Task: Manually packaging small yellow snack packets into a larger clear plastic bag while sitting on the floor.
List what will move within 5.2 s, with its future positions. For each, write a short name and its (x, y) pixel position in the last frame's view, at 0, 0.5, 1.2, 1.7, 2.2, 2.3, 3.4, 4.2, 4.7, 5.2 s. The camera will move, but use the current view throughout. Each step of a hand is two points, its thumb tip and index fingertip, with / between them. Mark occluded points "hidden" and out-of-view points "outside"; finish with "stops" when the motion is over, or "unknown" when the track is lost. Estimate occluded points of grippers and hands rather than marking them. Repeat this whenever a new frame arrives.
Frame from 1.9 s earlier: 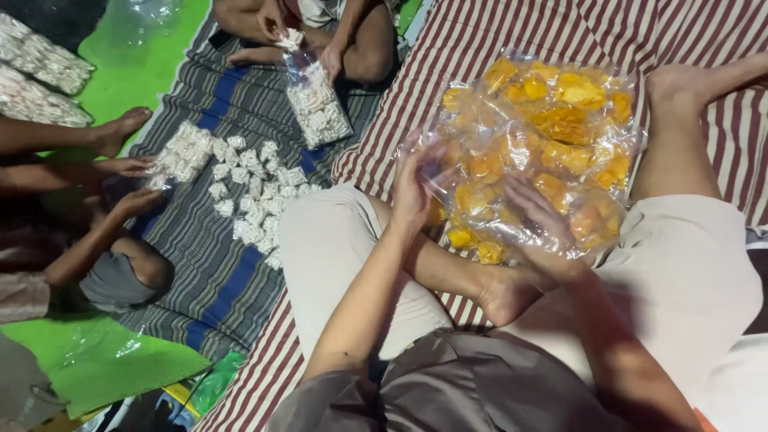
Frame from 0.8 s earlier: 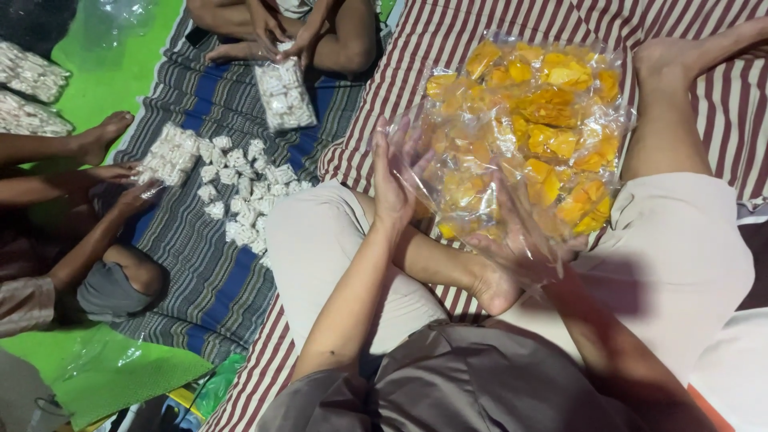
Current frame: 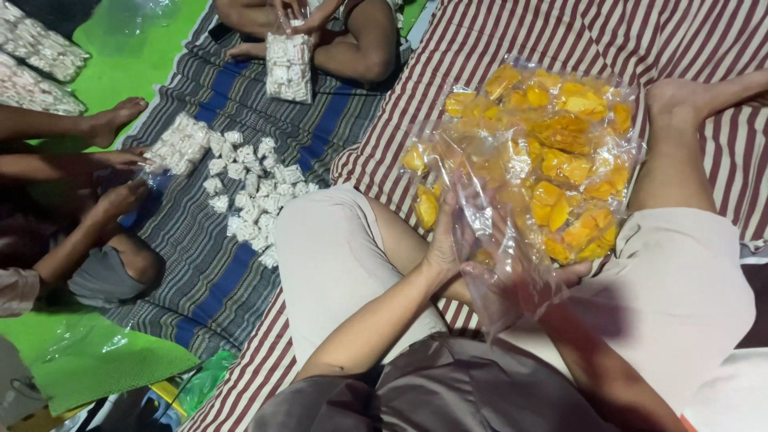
large clear plastic bag: (492, 234) (425, 191) (367, 140) (370, 142) (372, 144) (372, 143) (366, 148) (394, 158) (398, 157) (387, 153)
small yellow snack packet: hidden hidden hidden hidden hidden hidden hidden (539, 209) (519, 184) (532, 185)
left hand: (449, 198)/(461, 163) (384, 153)/(403, 156) (278, 130)/(318, 116) (279, 143)/(321, 129) (284, 142)/(325, 138) (284, 140)/(325, 136) (287, 144)/(324, 142) (315, 140)/(350, 136) (318, 140)/(349, 127) (313, 139)/(338, 131)
right hand: (765, 91)/(761, 88) (478, 261)/(464, 246) (396, 204)/(393, 188) (422, 203)/(428, 188) (460, 192)/(462, 181) (457, 207)/(454, 189) (484, 236)/(471, 211) (518, 201)/(545, 171) (501, 203)/(518, 173) (547, 198)/(566, 184)

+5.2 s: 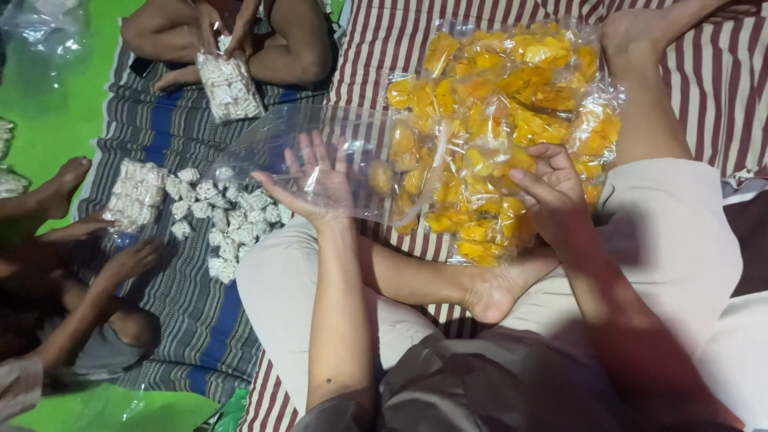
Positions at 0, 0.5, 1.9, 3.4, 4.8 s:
large clear plastic bag: (342, 164) (358, 161) (470, 201) (383, 130) (388, 135)
small yellow snack packet: (498, 162) (451, 182) (419, 193) (318, 178) (319, 178)
small yellow snack packet: hidden hidden hidden (584, 110) (569, 132)
left hand: (255, 174)/(286, 152) (301, 171)/(323, 142) (408, 169)/(417, 153) (279, 167)/(306, 156) (278, 165)/(302, 159)
right hand: (516, 172)/(533, 152) (485, 197)/(485, 170) (435, 208)/(424, 209) (621, 114)/(583, 116) (559, 140)/(571, 125)

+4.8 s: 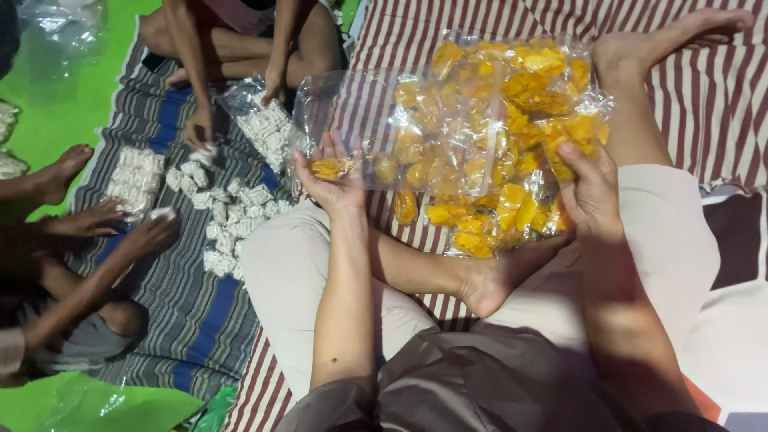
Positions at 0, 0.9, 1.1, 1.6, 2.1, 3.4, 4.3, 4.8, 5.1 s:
large clear plastic bag: (400, 132) (407, 135) (417, 137) (461, 170) (484, 198) (394, 132) (393, 132) (401, 138) (424, 164)
small yellow snack packet: (330, 168) (337, 167) (349, 167) (403, 179) (426, 198) (331, 175) (331, 174) (339, 173) (367, 177)
small yellow snack packet: (574, 138) (521, 172) (501, 163) (455, 158) (434, 180) (337, 158) (334, 159) (342, 157) (371, 161)
small yellow snack packet: hidden hidden hidden hidden hidden (522, 134) (549, 148) (522, 155) (484, 172)
left hand: (292, 152)/(314, 149) (303, 147)/(318, 148) (316, 144)/(329, 145) (380, 150)/(389, 143) (413, 167)/(423, 166) (297, 153)/(313, 149) (298, 152)/(312, 148) (312, 151)/(322, 147) (343, 148)/(353, 142)
right hand: (564, 144)/(576, 132) (533, 170)/(526, 135) (526, 190)/(523, 136) (465, 195)/(471, 156) (438, 204)/(428, 171) (500, 149)/(525, 131) (557, 156)/(557, 137) (521, 172)/(533, 145) (490, 204)/(491, 158)

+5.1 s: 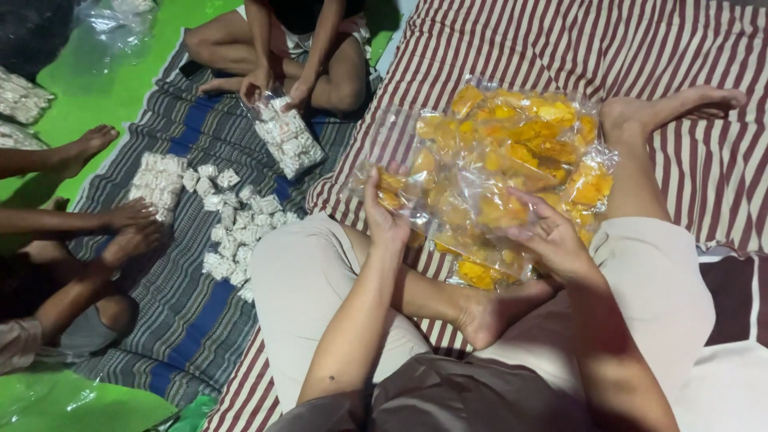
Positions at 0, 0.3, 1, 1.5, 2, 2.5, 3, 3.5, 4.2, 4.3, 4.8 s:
large clear plastic bag: (446, 192) (482, 203) (496, 186) (484, 191) (487, 199) (447, 123) (456, 144) (450, 130) (451, 136) (452, 140) (451, 145)
small yellow snack packet: (389, 198) (420, 206) (436, 221) (449, 232) (438, 228) (370, 188) (380, 192) (387, 183) (383, 189) stops
small yellow snack packet: (395, 184) (429, 193) (445, 199) (442, 213) (438, 208) (362, 168) (375, 173) (380, 167) (376, 171) (377, 175) (381, 176)
small yellow snack packet: (504, 206) (483, 191) (474, 168) (442, 197) (423, 194) (354, 148) (368, 150) (372, 149) (371, 151) (371, 156) (375, 157)
small yellow snack packet: hidden hidden hidden hidden hidden (525, 231) (525, 233) (603, 218) (624, 219) (626, 224) (623, 230)
left hand: (371, 167)/(379, 163) (408, 175)/(418, 172) (372, 182)/(439, 156) (405, 182)/(436, 166) (393, 171)/(437, 158) (323, 169)/(362, 131) (332, 169)/(364, 143) (340, 175)/(365, 149) (338, 179)/(368, 154) (339, 183)/(369, 159) (340, 182)/(369, 160)
right hand: (507, 237)/(512, 194) (480, 219)/(492, 173) (469, 214)/(482, 150) (484, 228)/(476, 177) (474, 236)/(448, 194) (659, 154)/(666, 132) (504, 248)/(523, 210) (635, 217)/(615, 199) (621, 215)/(636, 199) (625, 219)/(639, 202) (615, 231)/(633, 210)

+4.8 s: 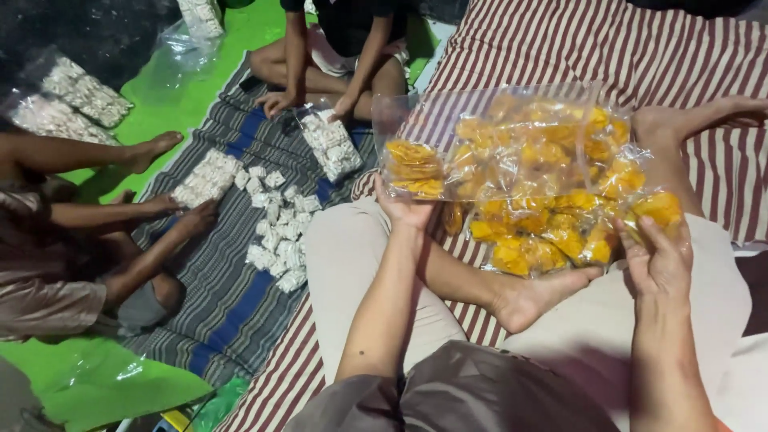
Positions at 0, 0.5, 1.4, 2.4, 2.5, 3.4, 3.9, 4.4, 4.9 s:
large clear plastic bag: (482, 144) (482, 148) (485, 146) (486, 151) (487, 152) (495, 161) (517, 186) (529, 207) (538, 209)
small yellow snack packet: (418, 187) (418, 188) (418, 189) (420, 189) (419, 191) (429, 195) (463, 210) (485, 221) (508, 232)
small yellow snack packet: (415, 172) (415, 172) (414, 172) (417, 171) (415, 173) (428, 177) (467, 192) (492, 204) (516, 213)
small yellow snack packet: (410, 154) (410, 154) (410, 153) (415, 154) (413, 155) (424, 158) (469, 171) (500, 187) (524, 196)
small yellow snack packet: (654, 214) (658, 218) (658, 217) (638, 210) (643, 211) (618, 160) (563, 176) (515, 166) (531, 171)
left hand: (377, 175)/(404, 158) (377, 174)/(405, 152) (378, 172)/(404, 153) (380, 173)/(408, 152) (380, 173)/(406, 153) (388, 172)/(419, 154) (423, 174)/(466, 162) (449, 177)/(496, 171) (474, 198)/(496, 189)
right hand: (645, 222)/(664, 203) (674, 217)/(674, 205) (669, 216)/(670, 204) (649, 215)/(669, 205) (652, 217)/(671, 204) (633, 186)/(649, 158) (589, 207)/(587, 172) (542, 206)/(530, 181) (552, 213)/(550, 169)

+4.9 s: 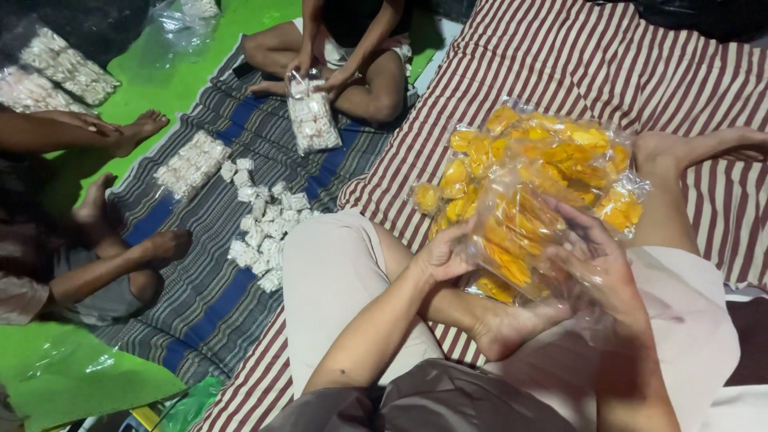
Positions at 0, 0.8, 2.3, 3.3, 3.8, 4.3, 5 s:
large clear plastic bag: (540, 246) (528, 268) (547, 207) (539, 168) (519, 154) stops
small yellow snack packet: (505, 265) (494, 295) (469, 243) (468, 218) (461, 212) stops
small yellow snack packet: (516, 246) (501, 276) (468, 221) (462, 198) (453, 194) stops
small yellow snack packet: (526, 228) (509, 258) (466, 198) (455, 180) (444, 175) stops
small yellow snack packet: (536, 214) (519, 231) hidden hidden hidden hidden hidden
small yellow snack packet: hidden hidden hidden (567, 241) (567, 241) (573, 242) (628, 220)
left hand: (473, 226)/(497, 217) (486, 243)/(499, 234) (451, 174)/(461, 163) (430, 163)/(460, 163) (420, 162)/(450, 161) stops
right hand: (554, 255)/(557, 206) (532, 275)/(516, 238) (765, 261)/outside (552, 269)/(566, 232) (584, 262)/(582, 242) (576, 261)/(591, 244) (647, 240)/(660, 219)

